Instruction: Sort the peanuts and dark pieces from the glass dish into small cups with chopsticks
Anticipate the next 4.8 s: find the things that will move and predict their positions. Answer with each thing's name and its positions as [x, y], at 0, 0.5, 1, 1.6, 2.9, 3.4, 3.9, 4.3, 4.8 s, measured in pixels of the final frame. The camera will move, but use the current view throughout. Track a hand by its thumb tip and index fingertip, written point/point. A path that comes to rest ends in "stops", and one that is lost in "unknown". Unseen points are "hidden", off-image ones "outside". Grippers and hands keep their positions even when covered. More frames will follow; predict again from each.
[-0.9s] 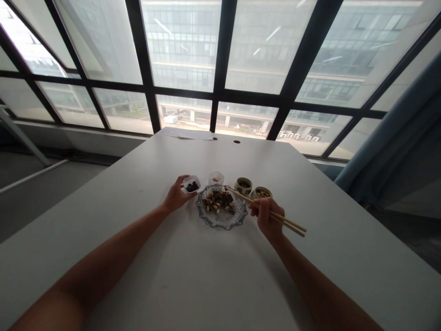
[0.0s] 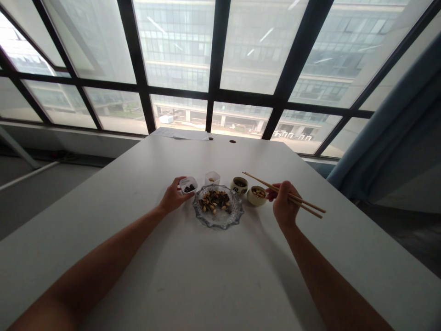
pair of wooden chopsticks: [284, 194] [260, 203] [267, 194] [282, 201] [255, 205] [257, 204] [260, 196] [268, 207] [230, 198]
left hand: [193, 192]/[187, 178] [194, 192]/[187, 178] [194, 193]/[188, 179] [194, 193]/[188, 179] [194, 193]/[188, 179] [194, 193]/[188, 179] [195, 193]/[188, 179] [191, 184]/[182, 175] [193, 187]/[189, 173]
right hand: [286, 181]/[272, 188] [247, 193]/[246, 203] [274, 180]/[264, 191] [281, 186]/[268, 193] [244, 196]/[245, 208] [245, 195]/[246, 208] [264, 181]/[255, 195] [260, 193]/[255, 198] [221, 189]/[217, 197]

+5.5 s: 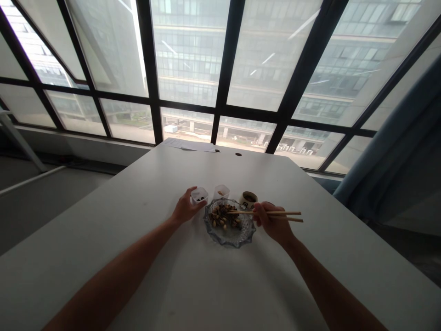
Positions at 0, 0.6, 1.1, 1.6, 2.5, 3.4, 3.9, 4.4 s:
pair of wooden chopsticks: [265, 214] [266, 227] [278, 217] [269, 222] [280, 215] [273, 217] [270, 219] [281, 210]
left hand: [205, 201]/[197, 187] [209, 207]/[208, 196] [214, 217]/[220, 210] [210, 218]/[215, 201] [204, 201]/[199, 184] [203, 201]/[197, 187] [202, 201]/[195, 187] [206, 198]/[200, 183]
right hand: [254, 204]/[254, 216] [252, 218]/[259, 233] [265, 206]/[263, 218] [255, 215]/[258, 228] [279, 202]/[266, 208] [264, 205]/[260, 217] [258, 208]/[257, 219] [284, 193]/[273, 207]

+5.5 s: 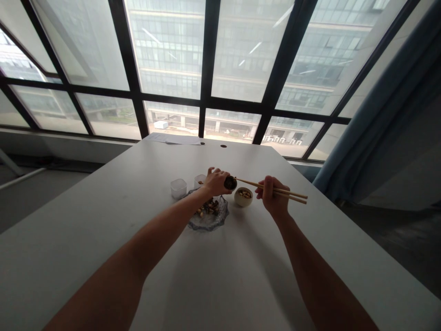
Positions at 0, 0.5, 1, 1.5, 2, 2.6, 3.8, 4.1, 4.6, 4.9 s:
pair of wooden chopsticks: [271, 188] [269, 187] [252, 195] [244, 196] [245, 197] [262, 189] [235, 202] [234, 202] [245, 194] [273, 196]
left hand: [232, 191]/[229, 177] [234, 193]/[227, 182] [218, 181]/[217, 174] [176, 182]/[175, 180] [179, 188]/[174, 180] [182, 192]/[173, 180] stops
right hand: [266, 176]/[259, 186] [266, 173]/[257, 187] [242, 184]/[241, 197] [235, 186]/[234, 199] [236, 186]/[235, 199] [256, 178]/[251, 187] [225, 194]/[225, 202] [223, 195]/[224, 204] [248, 178]/[244, 191] [264, 180]/[257, 190]

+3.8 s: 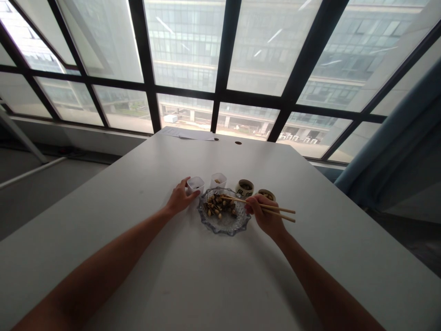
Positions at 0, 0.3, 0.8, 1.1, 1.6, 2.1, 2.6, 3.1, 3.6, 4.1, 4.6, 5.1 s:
pair of wooden chopsticks: [259, 206] [258, 207] [268, 197] [310, 204] [321, 195] [260, 207] [261, 207] [270, 201] [294, 194] [325, 192] [327, 190] [324, 192]
left hand: [198, 191]/[190, 177] [198, 191]/[190, 177] [198, 191]/[191, 177] [199, 192]/[191, 177] [199, 191]/[191, 178] [199, 192]/[191, 178] [199, 192]/[191, 178] [199, 192]/[191, 178] [200, 188]/[191, 169] [268, 212]/[263, 189] [264, 212]/[265, 190] [244, 193]/[242, 179]
right hand: [249, 197]/[247, 205] [247, 198]/[245, 207] [273, 181]/[268, 194] [300, 186]/[286, 195] [309, 177]/[297, 191] [248, 197]/[247, 208] [249, 198]/[249, 209] [266, 186]/[258, 200] [292, 175]/[281, 191] [310, 174]/[308, 193] [312, 173]/[307, 191] [315, 172]/[299, 190]

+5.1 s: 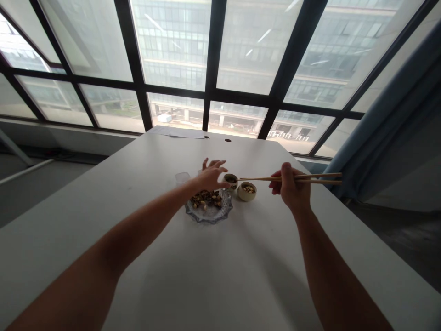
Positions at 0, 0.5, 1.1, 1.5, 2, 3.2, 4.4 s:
pair of wooden chopsticks: [290, 179] [247, 192] [246, 195] [254, 188] [259, 186] [274, 181] [246, 199]
left hand: [229, 186]/[227, 173] [184, 178]/[178, 170] [187, 185]/[180, 172] [187, 186]/[181, 172] [187, 184]/[178, 168] [235, 189]/[232, 174] [186, 182]/[180, 170]
right hand: [281, 161]/[271, 179] [236, 181]/[237, 194] [230, 186]/[236, 203] [250, 174]/[246, 188] [258, 170]/[252, 185] [268, 168]/[262, 179] [236, 189]/[234, 201]

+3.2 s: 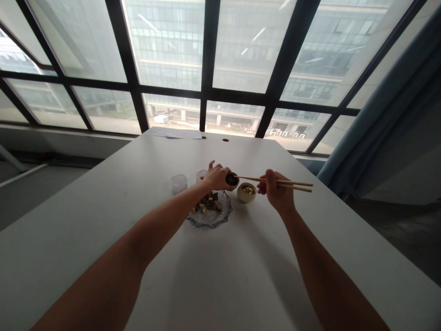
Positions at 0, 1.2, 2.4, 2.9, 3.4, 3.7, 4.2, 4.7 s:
pair of wooden chopsticks: [274, 182] [246, 201] [252, 205] [253, 202] [219, 189] [212, 182] [211, 187] [245, 202]
left hand: [234, 190]/[230, 174] [184, 185]/[178, 173] [184, 189]/[177, 175] [184, 189]/[178, 175] [188, 190]/[182, 176] stops
right hand: [268, 168]/[261, 180] [236, 191]/[234, 203] [254, 193]/[243, 201] [257, 191]/[246, 198] [209, 183]/[209, 191] [202, 175]/[205, 185] [199, 181]/[205, 191] [238, 192]/[234, 202]

